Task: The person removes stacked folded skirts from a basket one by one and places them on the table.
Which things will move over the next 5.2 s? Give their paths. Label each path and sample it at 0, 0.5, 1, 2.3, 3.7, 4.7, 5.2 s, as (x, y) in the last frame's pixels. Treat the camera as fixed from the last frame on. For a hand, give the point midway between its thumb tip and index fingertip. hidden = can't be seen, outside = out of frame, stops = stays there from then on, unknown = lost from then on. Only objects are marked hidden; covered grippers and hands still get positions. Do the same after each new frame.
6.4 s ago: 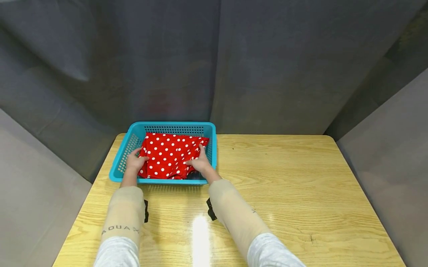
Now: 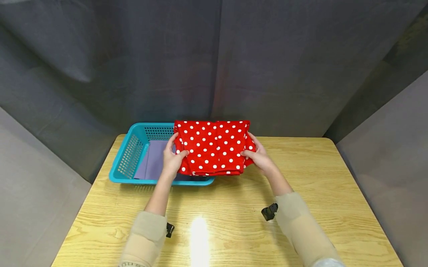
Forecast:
red polka-dot skirt: (214, 148) (222, 148) (231, 149) (251, 152) (257, 160) (255, 163) (255, 165)
left hand: (190, 140) (198, 141) (208, 141) (229, 141) (238, 152) (236, 157) (236, 158)
right hand: (250, 141) (258, 142) (267, 142) (285, 148) (287, 155) (286, 160) (286, 161)

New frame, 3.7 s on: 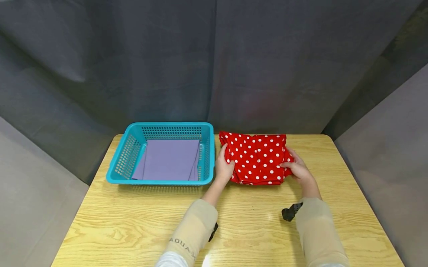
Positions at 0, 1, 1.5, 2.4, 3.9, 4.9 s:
left hand: (236, 151) (234, 155) (234, 157) (233, 159) (232, 162) (239, 161)
right hand: (285, 153) (284, 158) (285, 159) (285, 161) stops

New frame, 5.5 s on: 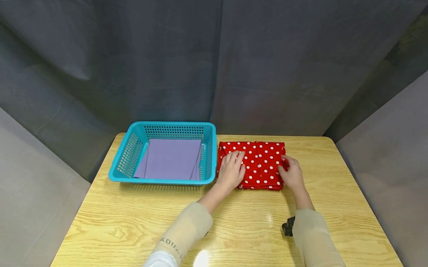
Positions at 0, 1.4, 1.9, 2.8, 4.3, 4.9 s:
left hand: (249, 158) (208, 144) (195, 145) (174, 147) (156, 148) (155, 150)
right hand: (286, 160) (254, 152) (245, 149) (226, 146) (201, 147) (198, 149)

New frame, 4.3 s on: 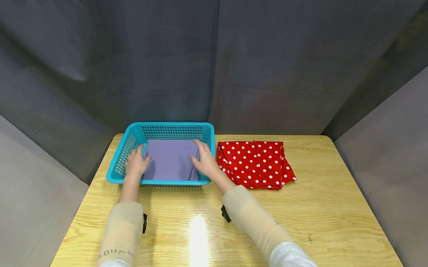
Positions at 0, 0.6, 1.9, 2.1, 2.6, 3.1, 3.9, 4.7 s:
left hand: (154, 149) (153, 151) (155, 155) (155, 156) (154, 155) (155, 157) stops
right hand: (200, 147) (196, 149) (196, 156) (197, 156) (198, 157) (199, 156) (199, 157) (200, 159)

